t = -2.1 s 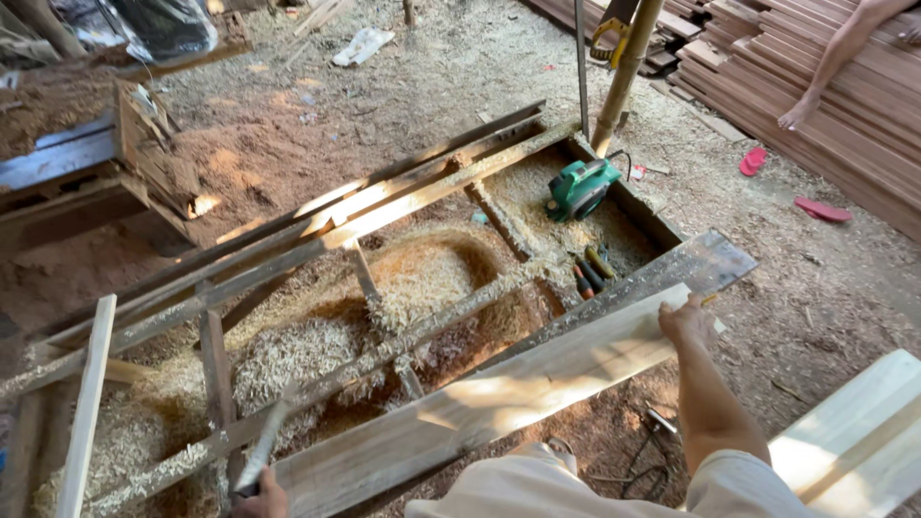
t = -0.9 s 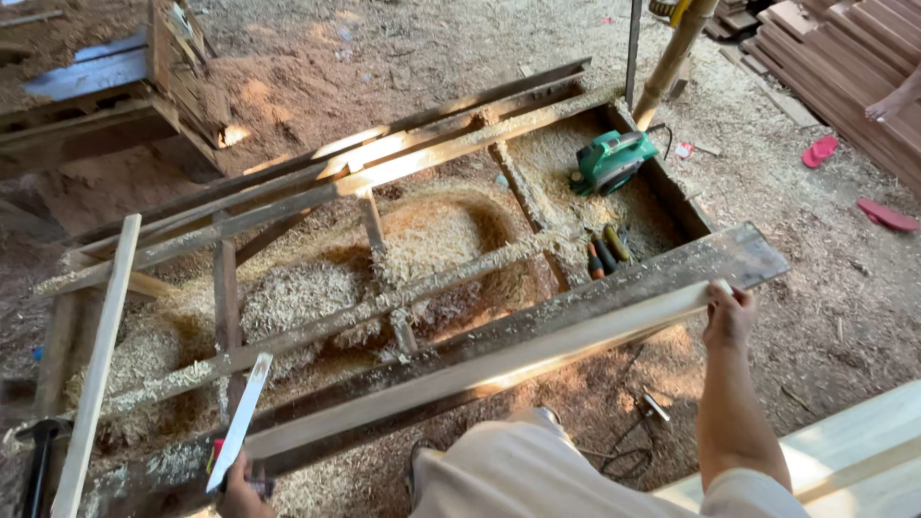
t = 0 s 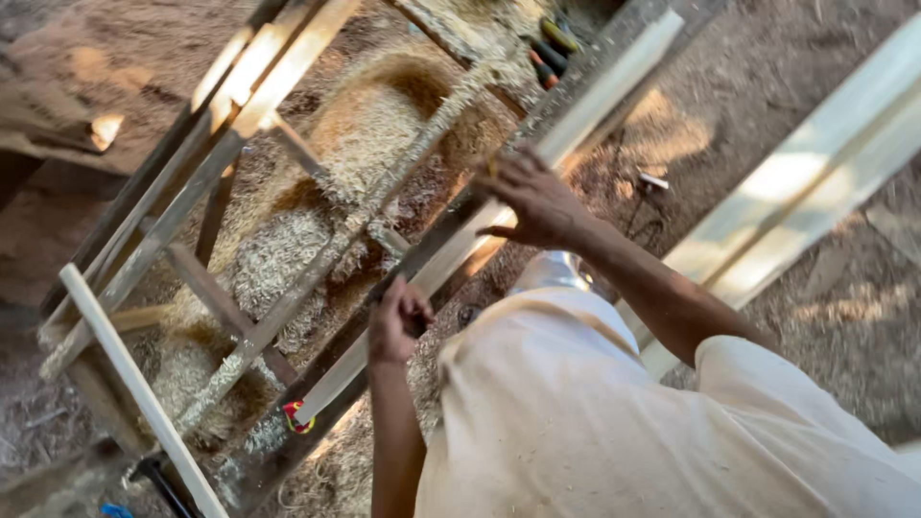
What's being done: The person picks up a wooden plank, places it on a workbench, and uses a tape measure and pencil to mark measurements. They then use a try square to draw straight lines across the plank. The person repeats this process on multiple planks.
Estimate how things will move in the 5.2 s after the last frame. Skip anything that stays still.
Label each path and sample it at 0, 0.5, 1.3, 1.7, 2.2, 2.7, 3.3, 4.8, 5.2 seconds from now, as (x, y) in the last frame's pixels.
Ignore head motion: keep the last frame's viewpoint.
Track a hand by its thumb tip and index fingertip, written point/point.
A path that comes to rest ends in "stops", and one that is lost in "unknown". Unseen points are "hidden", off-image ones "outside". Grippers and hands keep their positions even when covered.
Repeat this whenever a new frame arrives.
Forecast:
pale rebated wooden plank: (478, 233) (471, 253) stops
metal try square with black handle: (403, 305) (547, 187) (670, 75) (669, 68) (658, 76) (639, 80) (602, 90) (351, 416) (344, 424)
yellow pencil: hidden hidden outside outside (704, 37) hidden hidden hidden hidden
left hand: (393, 285)/(403, 304) (522, 165)/(523, 158) (626, 72)/(608, 72) (634, 65)/(615, 64) (632, 72)/(612, 73) (627, 80)/(607, 77) (546, 83)/(548, 80) (343, 395)/(351, 398) (336, 403)/(347, 401)
right hand: (491, 225)/(489, 177) (617, 203)/(612, 206) outside outside/(742, 1) (697, 43)/(690, 43) (673, 50)/(674, 52) (670, 131)/(651, 141) (343, 375)/(350, 371) (334, 385)/(343, 382)

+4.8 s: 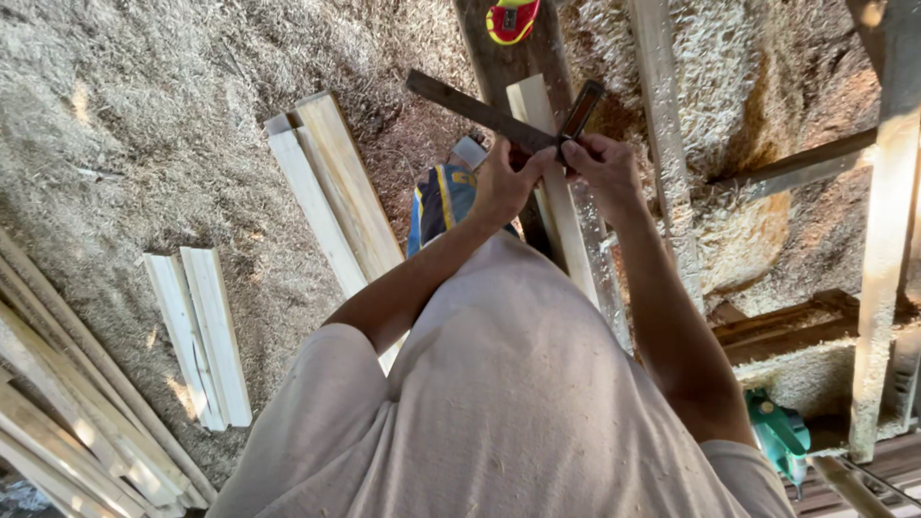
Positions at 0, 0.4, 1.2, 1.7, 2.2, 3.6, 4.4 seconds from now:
metal try square with black handle: (511, 127) (508, 119) (508, 119) (498, 111) (481, 101) (529, 178) (522, 186)
yellow pencil: hidden hidden (590, 115) (561, 118) hidden (578, 190) (579, 185)
left hand: (548, 151)/(535, 147) (546, 141)/(536, 144) (542, 141)/(533, 146) (543, 138)/(536, 139) (538, 134)/(528, 142) (555, 210)/(580, 193) (552, 209)/(570, 192)
right hand: (567, 147)/(562, 149) (565, 138)/(558, 141) (592, 112)/(578, 102) (555, 118)/(547, 112) (510, 78)/(503, 65) (562, 208)/(564, 199) (565, 206)/(567, 196)

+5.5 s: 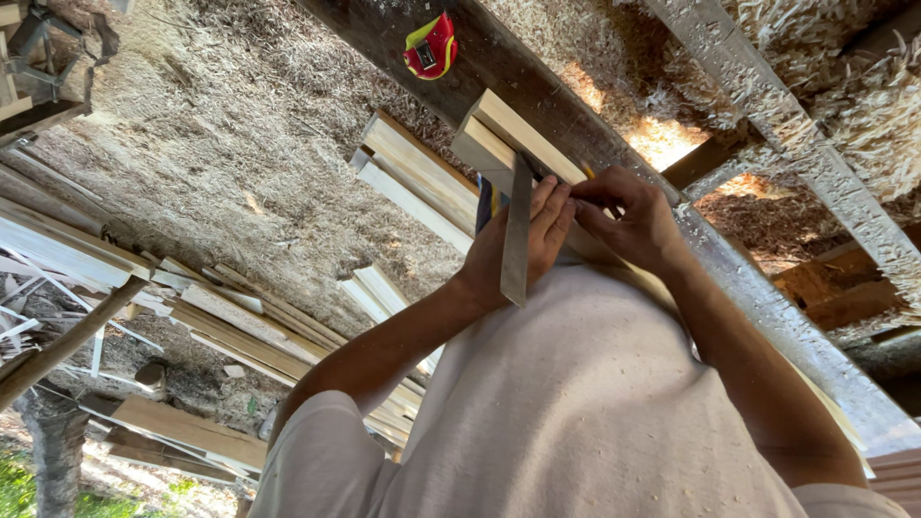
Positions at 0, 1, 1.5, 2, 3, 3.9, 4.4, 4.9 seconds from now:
metal try square with black handle: (518, 219) (524, 216) (604, 142) (891, 384) (846, 459) (808, 486) (814, 497) (801, 488)
yellow pencil: (590, 173) (578, 153) (786, 329) outside outside outside (906, 506) (875, 478)
left hand: (560, 227)/(567, 197) (562, 220)/(561, 197) (586, 217)/(592, 196) (769, 316)/(819, 300) (818, 452)/(856, 438) (815, 442)/(848, 442) (816, 445)/(848, 445) (802, 434)/(832, 435)
right hand: (579, 206)/(579, 187) (568, 151)/(550, 169) (561, 216)/(537, 206) outside outside outside/(897, 516) (912, 507)/(902, 495) (876, 475)/(867, 471)

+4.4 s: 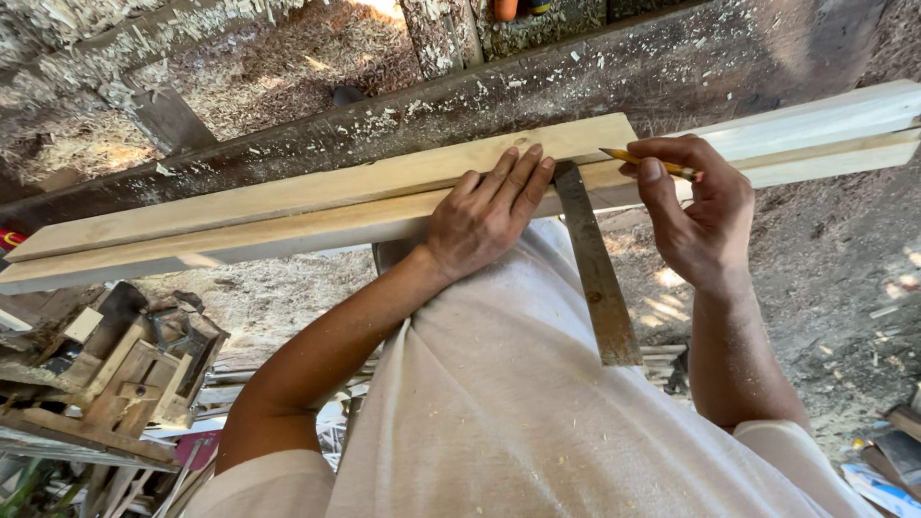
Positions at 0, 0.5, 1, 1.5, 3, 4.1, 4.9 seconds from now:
pale rebated wooden plank: (331, 206) (331, 206) (331, 206) (331, 206) (305, 184) stops
metal try square with black handle: (590, 252) (595, 248) (588, 250) (590, 239) (99, 238) (502, 210) (530, 180)
yellow pencil: (651, 163) (614, 158) (601, 147) (748, 111) hidden hidden (609, 199)
left hand: (525, 192)/(543, 157) (527, 189)/(543, 157) (524, 187)/(539, 162) (589, 208)/(597, 164) (151, 247)/(184, 238) (490, 187)/(492, 144) (515, 140)/(501, 110)
right hand: (646, 158)/(638, 150) (597, 159)/(603, 159) (579, 154)/(591, 158) (726, 102)/(695, 91) (574, 187)/(590, 180) (524, 269)/(532, 244) (599, 192)/(594, 180)

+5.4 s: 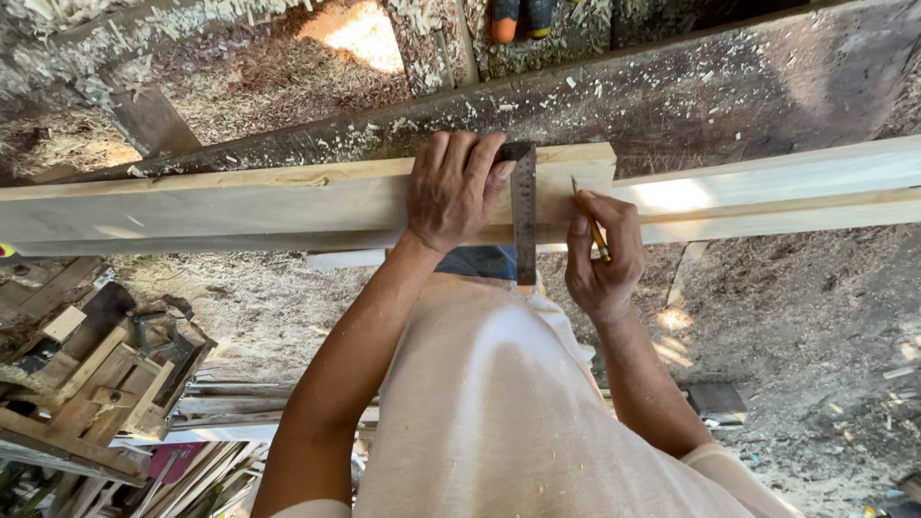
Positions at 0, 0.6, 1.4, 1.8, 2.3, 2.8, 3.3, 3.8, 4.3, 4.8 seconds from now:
metal try square with black handle: (524, 201) (524, 202) (515, 200) (280, 208) (72, 205) (47, 207) (28, 206) (31, 208) (81, 222) (51, 198)
yellow pencil: (591, 223) (555, 222) (577, 322) (266, 218) (19, 154) (13, 164) outside outside outside hidden
left hand: (512, 166)/(499, 134) (514, 165)/(501, 137) (496, 155)/(484, 138) (260, 190)/(295, 150) (97, 274)/(139, 258) (57, 248)/(82, 240) (48, 238)/(72, 236) (51, 238)/(69, 239) (72, 239)/(84, 244) (61, 230)/(77, 236)
right hand: (580, 210)/(579, 197) (543, 206)/(542, 189) (558, 305)/(556, 290) (265, 259)/(256, 233) (54, 194)/(25, 170) (32, 197)/(11, 176) (5, 201)/outside (6, 201)/outside outside/(10, 223) outside

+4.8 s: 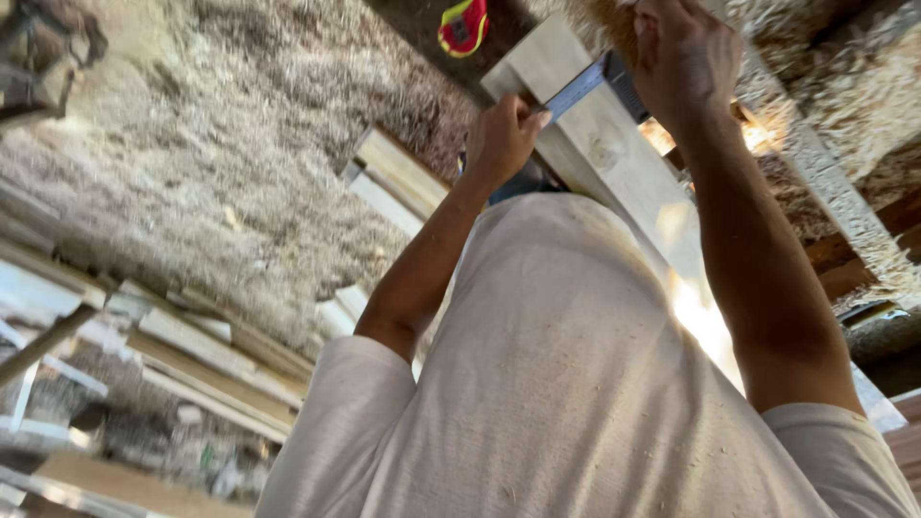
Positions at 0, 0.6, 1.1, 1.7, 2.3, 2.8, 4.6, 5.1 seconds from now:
metal try square with black handle: (578, 88) outside outside stops
yellow pencil: hidden hidden hidden hidden hidden (769, 321) (707, 210) outside
long thin wooden strip: outside outside outside outside (709, 217) (668, 231) (625, 112) (683, 167)
left hand: (547, 112)/(524, 114) outside outside outside (612, 224)/(601, 168) (603, 220)/(626, 164) outside (550, 32)/outside
right hand: (649, 37)/(647, 32) (723, 165)/(725, 165) (763, 232)/(765, 221) (778, 236)/(772, 225) (838, 295)/(874, 286) (710, 325)/(743, 313) (685, 210)/(714, 197) outside

